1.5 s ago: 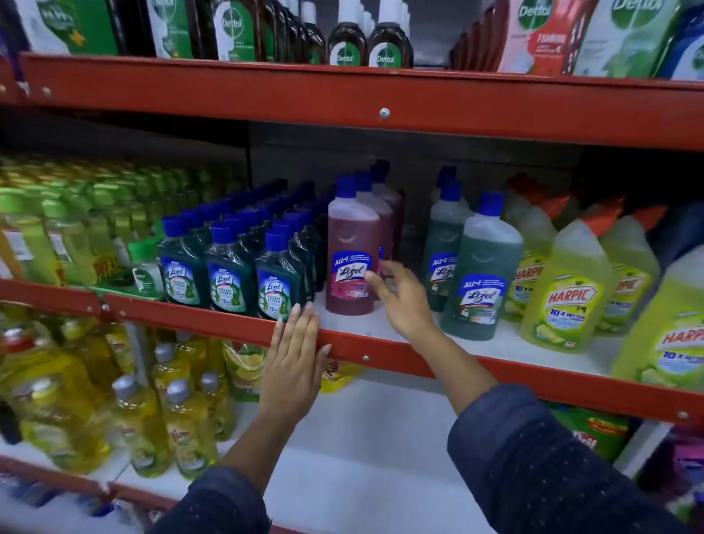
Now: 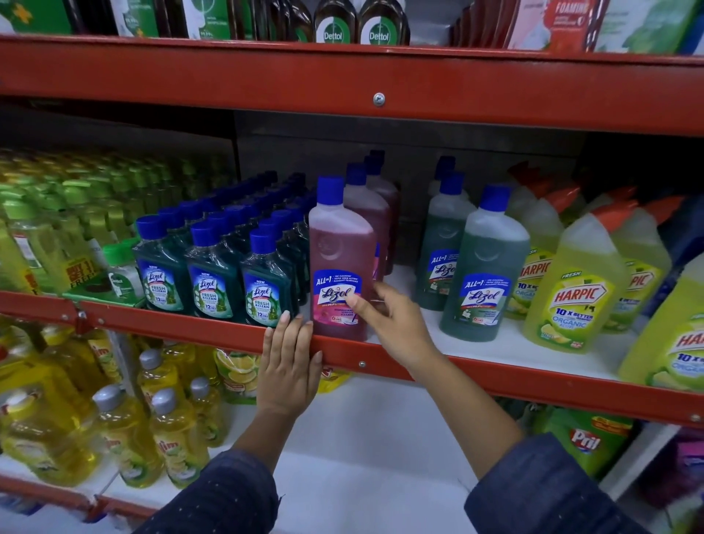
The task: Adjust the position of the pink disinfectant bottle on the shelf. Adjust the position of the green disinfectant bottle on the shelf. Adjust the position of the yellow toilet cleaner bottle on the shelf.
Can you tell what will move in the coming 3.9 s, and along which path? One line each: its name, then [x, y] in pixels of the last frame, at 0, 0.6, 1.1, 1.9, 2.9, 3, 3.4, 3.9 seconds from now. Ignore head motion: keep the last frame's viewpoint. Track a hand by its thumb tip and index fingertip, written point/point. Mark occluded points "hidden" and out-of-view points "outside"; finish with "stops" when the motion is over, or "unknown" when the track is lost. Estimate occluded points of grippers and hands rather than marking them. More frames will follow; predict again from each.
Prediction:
yellow Harpic toilet cleaner bottle: [579, 283] [579, 283] [579, 283] [579, 283] [587, 293] [592, 299] [607, 308] [598, 307]
right hand: [347, 296]/[354, 282] [480, 322]/[503, 297] [491, 272]/[485, 275] [505, 298]/[493, 290] [577, 271]/[601, 253] [582, 276]/[605, 256] [604, 286]/[611, 258] [594, 296]/[633, 261]

